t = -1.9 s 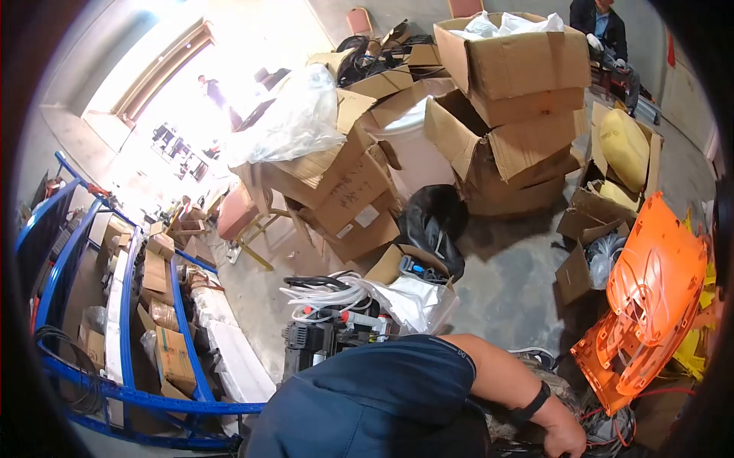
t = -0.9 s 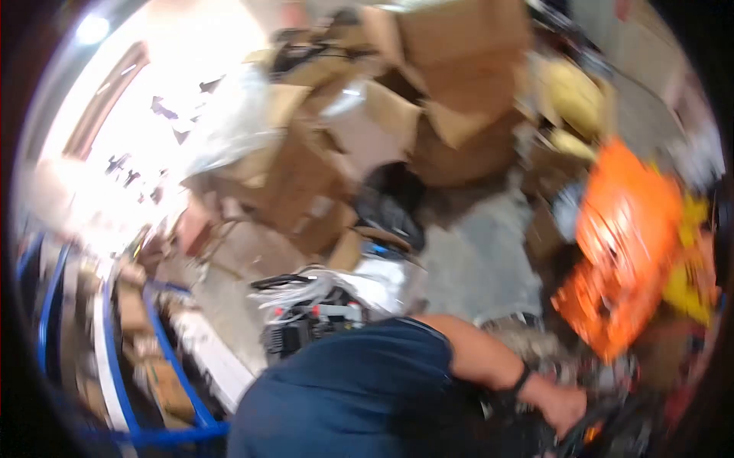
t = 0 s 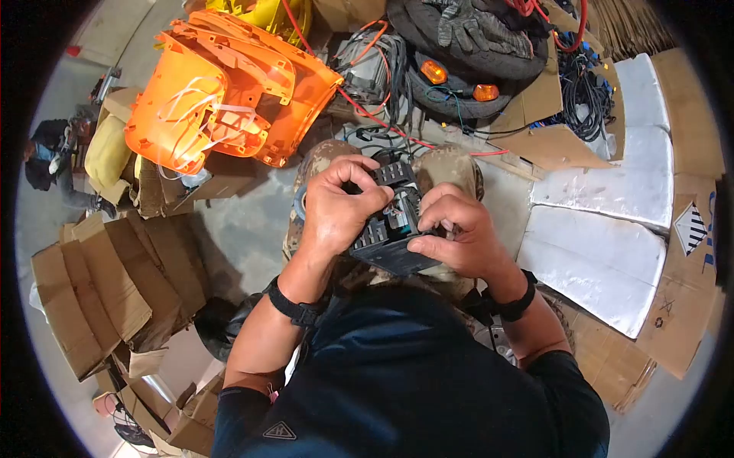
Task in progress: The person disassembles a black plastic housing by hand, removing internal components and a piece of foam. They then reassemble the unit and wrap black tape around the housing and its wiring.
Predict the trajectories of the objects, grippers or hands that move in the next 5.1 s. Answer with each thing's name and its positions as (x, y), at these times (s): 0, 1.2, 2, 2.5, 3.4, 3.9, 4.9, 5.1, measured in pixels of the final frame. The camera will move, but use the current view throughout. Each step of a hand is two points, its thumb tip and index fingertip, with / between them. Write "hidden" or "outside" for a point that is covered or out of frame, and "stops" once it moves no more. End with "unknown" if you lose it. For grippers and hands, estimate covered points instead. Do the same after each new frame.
left hand: (387, 193)/(376, 193) (390, 184)/(390, 161) (363, 194)/(376, 151) (369, 192)/(374, 172) (382, 184)/(385, 161) (389, 191)/(384, 170) (396, 174)/(386, 161) (393, 179)/(385, 161)
right hand: (412, 249)/(427, 231) (411, 233)/(421, 172) (410, 236)/(409, 163) (411, 243)/(407, 169) (407, 236)/(413, 162) (420, 215)/(410, 164) (406, 176)/(395, 160) (403, 177)/(388, 161)

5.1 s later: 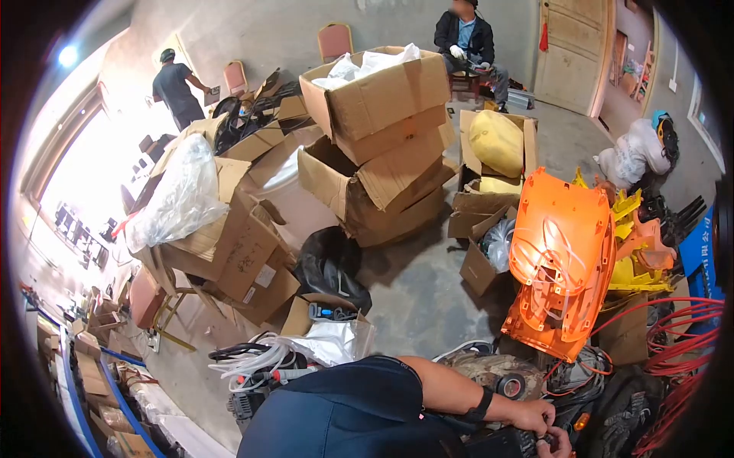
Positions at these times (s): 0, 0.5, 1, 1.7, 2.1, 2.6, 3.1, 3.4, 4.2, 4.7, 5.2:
right hand: (542, 441)/(548, 430) (541, 439)/(549, 426) (542, 438)/(549, 427) (547, 439)/(552, 431) outside/(533, 457) outside outside/(529, 457) outside outside/(538, 454) outside/(527, 455) (513, 457)/(525, 456)

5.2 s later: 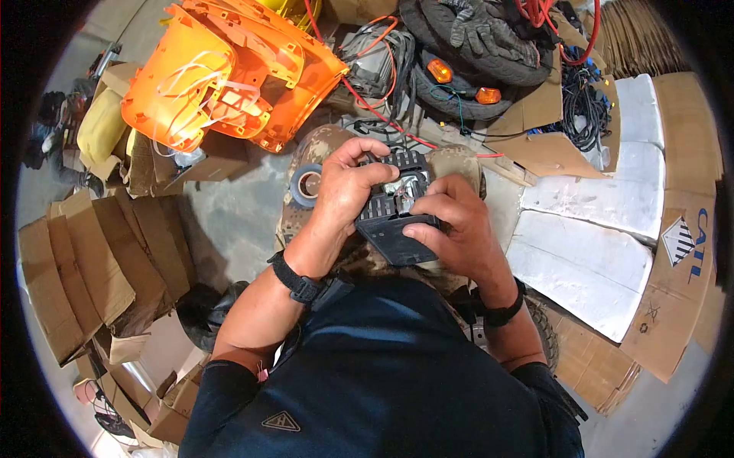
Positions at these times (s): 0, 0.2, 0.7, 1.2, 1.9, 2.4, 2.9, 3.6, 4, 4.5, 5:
left hand: (393, 170)/(389, 151) (391, 172)/(388, 152) (393, 173)/(386, 151) (395, 172)/(390, 150) (398, 176)/(387, 152) (392, 175)/(384, 150) (395, 180)/(387, 152) (395, 177)/(387, 154) (359, 141)/(392, 148) (397, 231)/(402, 151) (386, 236)/(392, 154)
right hand: (411, 231)/(418, 211) (410, 231)/(416, 209) (432, 200)/(431, 180) (430, 178)/(423, 153) (425, 176)/(417, 156) (419, 222)/(427, 192) (414, 226)/(426, 201) (416, 217)/(429, 192) (432, 218)/(440, 190) (456, 208)/(456, 187) (441, 218)/(442, 176)

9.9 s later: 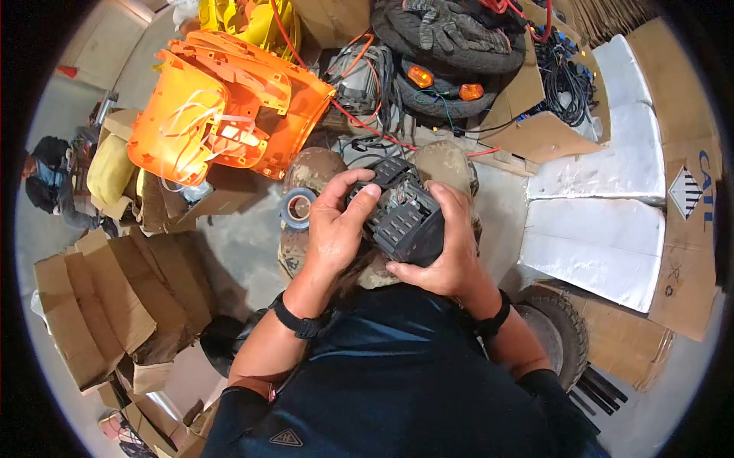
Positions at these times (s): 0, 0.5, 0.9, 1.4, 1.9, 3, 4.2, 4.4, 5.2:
left hand: (375, 190)/(372, 174) (376, 186)/(368, 176) (378, 187)/(361, 183) (380, 195)/(362, 186) (381, 191)/(365, 191) (368, 183)/(370, 181) (407, 232)/(378, 185) (410, 244)/(382, 184) (406, 244)/(380, 189)
right hand: (397, 263)/(434, 184) (390, 262)/(424, 187) (386, 267)/(412, 194) (385, 265)/(406, 193) (387, 260)/(404, 186) (389, 255)/(412, 176) (389, 254)/(420, 165) (388, 254)/(424, 164) (389, 252)/(415, 165)

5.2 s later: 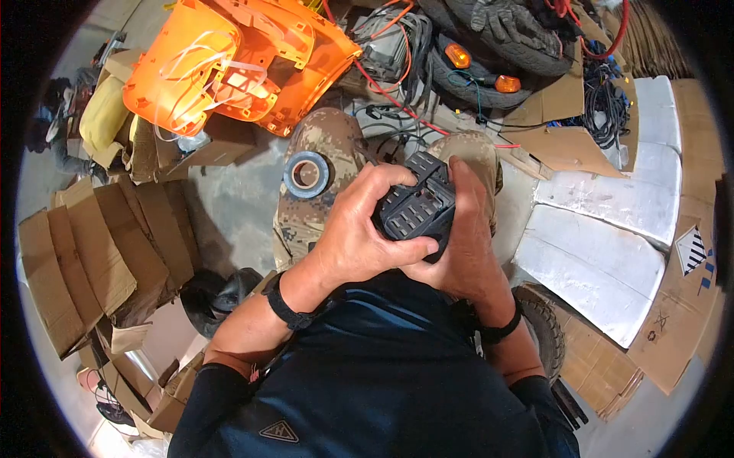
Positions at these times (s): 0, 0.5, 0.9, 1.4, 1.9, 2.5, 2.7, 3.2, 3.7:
black plastic housing: (417, 204) (425, 211) (433, 214) (433, 215) (433, 215) (428, 204) (414, 203) (402, 204) (402, 207)
left hand: (426, 247)/(411, 180) (426, 252)/(415, 188) (433, 268)/(425, 189) (436, 259)/(433, 184) (434, 254)/(436, 176) (425, 247)/(407, 144) (400, 241)/(373, 138) (397, 252)/(362, 130) (396, 255)/(377, 152)
right hand: (404, 249)/(460, 164) (458, 214)/(454, 155) (449, 204)/(429, 165) (449, 203)/(432, 163) (437, 246)/(430, 168) (433, 251)/(430, 124) (435, 258)/(436, 141) (414, 257)/(431, 172) (403, 260)/(422, 173)

